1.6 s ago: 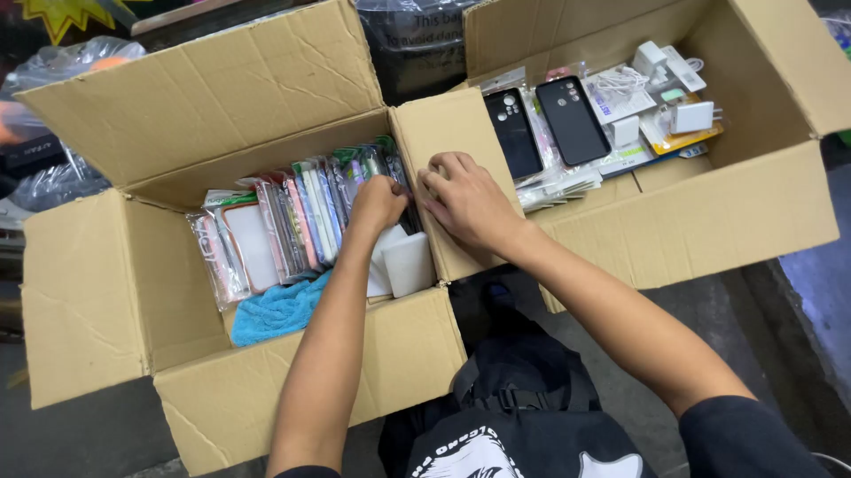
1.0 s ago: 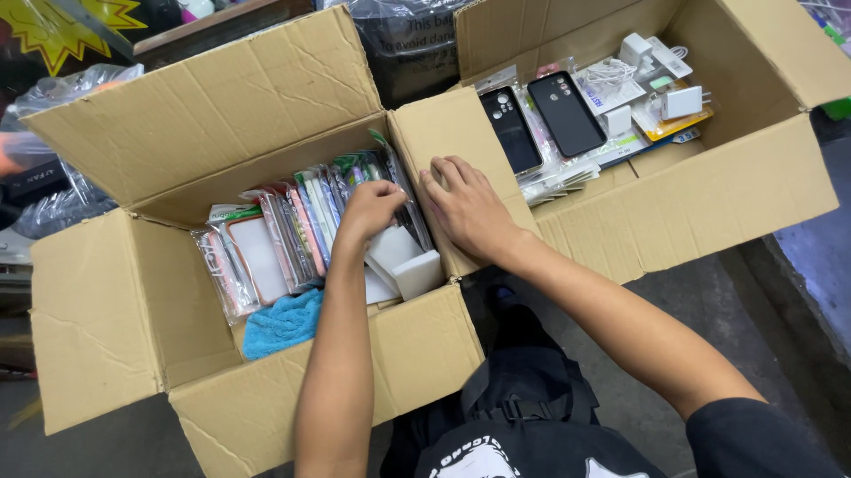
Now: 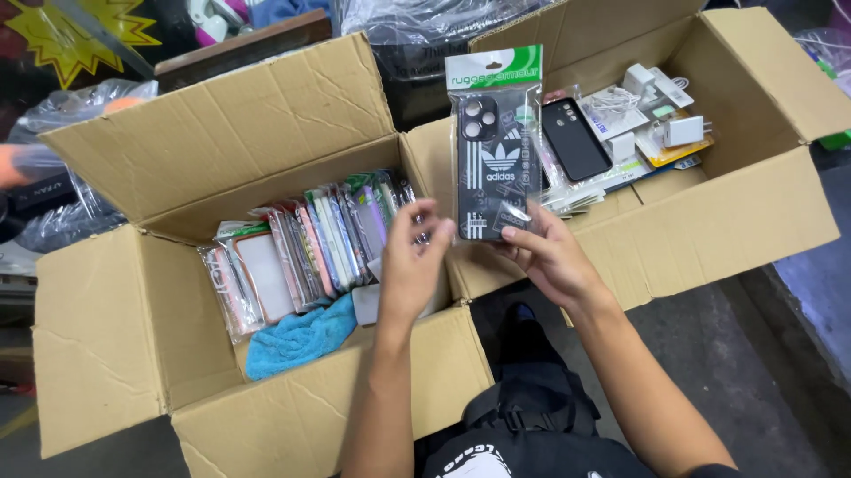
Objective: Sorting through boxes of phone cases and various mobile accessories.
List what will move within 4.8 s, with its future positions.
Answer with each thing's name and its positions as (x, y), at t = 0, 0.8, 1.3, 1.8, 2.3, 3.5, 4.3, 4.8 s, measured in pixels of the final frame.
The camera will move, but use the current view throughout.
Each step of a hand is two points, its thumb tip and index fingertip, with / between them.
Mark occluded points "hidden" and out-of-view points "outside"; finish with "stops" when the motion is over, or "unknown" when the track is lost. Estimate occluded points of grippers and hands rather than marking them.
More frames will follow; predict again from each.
black Adidas phone case: (493, 167) (518, 187) (547, 171) (547, 197) (545, 178) (542, 202) (496, 189) (507, 195)
clear plastic sleeve with green header: (495, 146) (540, 171) (572, 165) (574, 196) (567, 170) (570, 196) (502, 188) (511, 192)
white foam insert: hidden (518, 179) (543, 172) (540, 197) (540, 179) (535, 203) (495, 189) (502, 198)
left hand: (447, 226)/(433, 204) (480, 234)/(480, 215) (500, 222)/(487, 208) (493, 222)/(485, 213) (461, 222)/(463, 219) (473, 214)/(470, 210) (427, 213)/(432, 215) (448, 220)/(452, 222)
right hand: (507, 231)/(495, 202) (524, 213)/(502, 208) (522, 212)/(520, 219) (516, 222)/(512, 203) (522, 214)/(514, 206) (515, 233)/(513, 216) (510, 233)/(497, 248) (508, 241)/(473, 159)

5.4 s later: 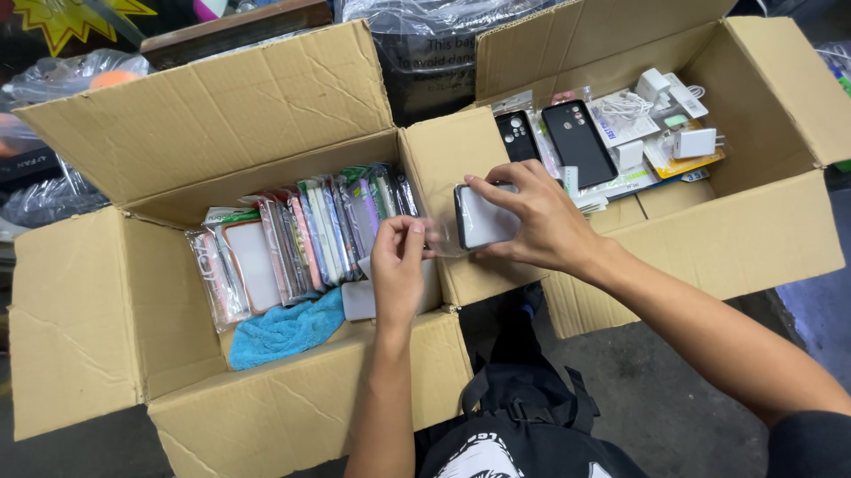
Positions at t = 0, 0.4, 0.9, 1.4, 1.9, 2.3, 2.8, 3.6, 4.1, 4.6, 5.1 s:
black Adidas phone case: (508, 212) (520, 204) (530, 207) (530, 212) (524, 210) (516, 220) (514, 224) (514, 219) (505, 220) (490, 216) (471, 215)
clear plastic sleeve with green header: (512, 210) (527, 201) (540, 207) (540, 211) (535, 209) (528, 218) (526, 218) (526, 215) (522, 213) (525, 208) (521, 206)
white foam insert: (500, 214) (510, 205) (522, 207) (522, 211) (517, 211) (511, 220) (511, 225) (512, 220) (501, 220) (487, 216) (468, 215)
left hand: (418, 226)/(418, 224) (462, 237)/(450, 227) (466, 238)/(456, 228) (464, 237)/(457, 230) (462, 240)/(457, 238) (462, 237)/(454, 234) (447, 229)/(445, 226) (444, 230)/(438, 222) (450, 237)/(439, 232) (442, 233)/(425, 228) (435, 234)/(417, 224)
right hand: (485, 257)/(464, 180) (488, 244)/(478, 167) (490, 244)/(491, 166) (487, 248)/(489, 170) (490, 247)/(481, 176) (485, 256)/(472, 183) (491, 267)/(461, 198) (491, 256)/(466, 186) (491, 251)/(474, 182) (496, 249)/(480, 179) (502, 245)/(489, 175)

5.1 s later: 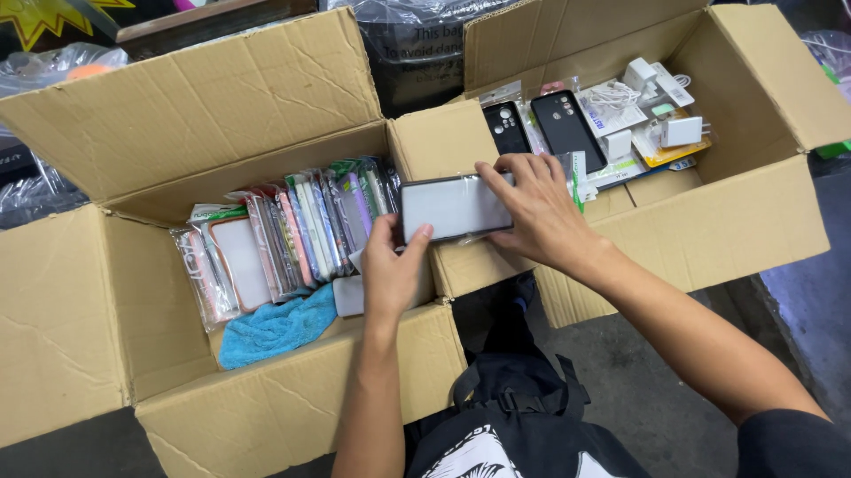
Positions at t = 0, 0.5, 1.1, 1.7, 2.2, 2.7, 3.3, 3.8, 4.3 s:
black Adidas phone case: (463, 207) (402, 206) (442, 211) (451, 210) stops
clear plastic sleeve with green header: (513, 197) (557, 164) (503, 187) (487, 194) (521, 268) (561, 248) (587, 230) (579, 223) (554, 230)
white foam insert: (460, 207) (399, 206) (441, 211) (451, 209) stops
left hand: (428, 227)/(408, 218) (366, 222)/(354, 216) (418, 224)/(382, 195) (453, 208)/(451, 201) (433, 196)/(433, 186) (461, 183)/(457, 175) (494, 169)/(488, 159) (474, 183)/(479, 159) (502, 201)/(500, 196)
right hand: (495, 237)/(481, 165) (535, 194)/(528, 129) (474, 216)/(484, 149) (467, 230)/(492, 134) (507, 179)/(512, 161) (523, 155)/(515, 148) (559, 138)/(547, 132) (568, 148)/(556, 145) (550, 159)/(530, 165)

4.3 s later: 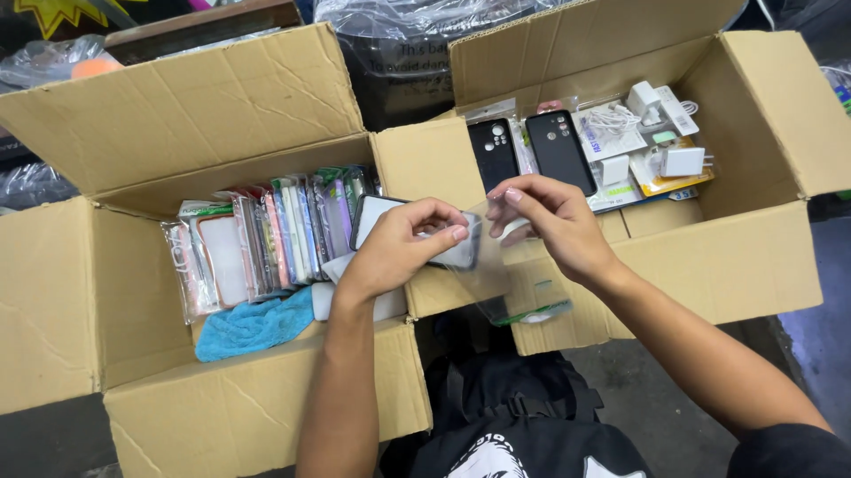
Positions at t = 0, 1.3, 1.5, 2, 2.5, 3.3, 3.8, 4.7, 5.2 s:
clear plastic sleeve with green header: (512, 266) (479, 274) (476, 275) (486, 274) (576, 288) (550, 174) (569, 136) (551, 151) (546, 157)
left hand: (461, 233)/(463, 226) (443, 234)/(445, 230) (444, 230)/(449, 220) (456, 233)/(456, 225) (515, 224)/(510, 205) (504, 169)/(494, 143) (551, 207)/(524, 189) (549, 180)/(543, 145) (548, 183)/(546, 155)
right hand: (513, 194)/(494, 198) (500, 230)/(499, 226) (508, 227)/(505, 227) (518, 225)/(511, 222) (532, 219)/(526, 210) (595, 180)/(604, 164) (585, 187)/(577, 180) (580, 187)/(590, 139) (569, 207)/(572, 166)

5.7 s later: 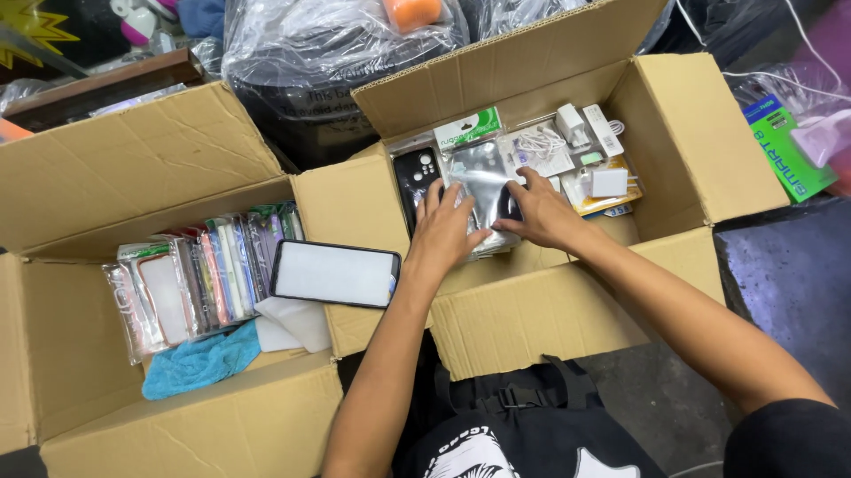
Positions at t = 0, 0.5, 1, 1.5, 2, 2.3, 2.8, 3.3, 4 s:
black Adidas phone case: (335, 275) (335, 275) (335, 275) (337, 277) (349, 271) (351, 268) (358, 268) (358, 273) (388, 255)
white foam insert: (334, 275) (334, 275) (334, 275) (338, 277) (350, 267) (353, 265) (361, 263) (344, 261) (245, 275)
left hand: (486, 237)/(471, 200) (476, 231)/(471, 200) (473, 223)/(464, 193) (333, 268)/(331, 255) (376, 309)/(347, 280) (370, 311)/(347, 285) (367, 318)/(342, 288) (330, 306)/(323, 290) (148, 314)/(161, 303)
right hand: (497, 228)/(509, 185) (494, 224)/(509, 181) (483, 222)/(491, 191) (386, 329)/(379, 252) (382, 320)/(384, 264) (395, 294)/(395, 261) (404, 295)/(394, 265) (377, 287)/(391, 270) (416, 253)/(419, 242)

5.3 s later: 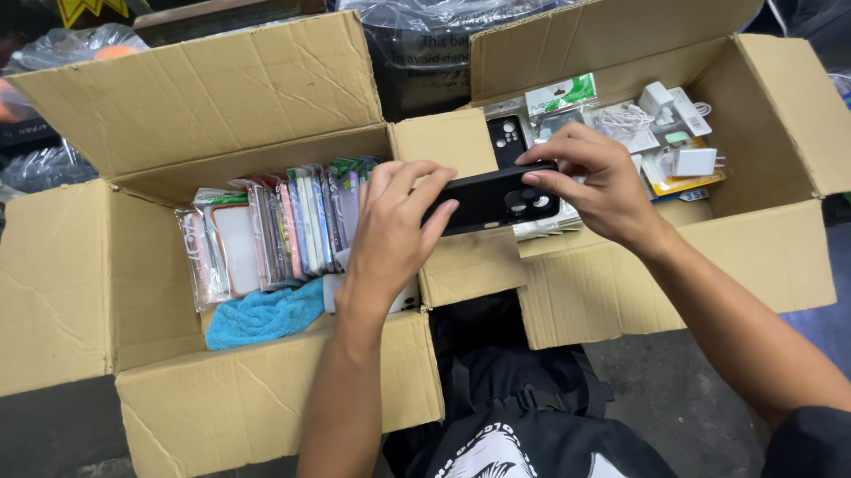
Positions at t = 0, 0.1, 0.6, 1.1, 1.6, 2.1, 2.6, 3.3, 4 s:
black Adidas phone case: (489, 199) (498, 192) (521, 150) (602, 142) (582, 163) (581, 174) (595, 154) (589, 149) (585, 150)
clear plastic sleeve with green header: (566, 141) (566, 141) (566, 141) (566, 141) (566, 141) (573, 156) (583, 131) (586, 143) (582, 145)
left hand: (453, 209)/(450, 175) (459, 203)/(459, 181) (498, 172)/(501, 165) (591, 168)/(577, 153) (574, 184)/(554, 164) (565, 158)/(539, 149) (575, 145)/(545, 143) (573, 129)/(559, 97) (596, 173)/(593, 144)
right hand: (529, 180)/(524, 161) (534, 173)/(533, 149) (573, 183)/(571, 149) (633, 161)/(632, 151) (603, 181)/(608, 162) (606, 188)/(605, 167) (625, 168)/(625, 158) (608, 164)/(610, 147) (607, 170)/(611, 135)

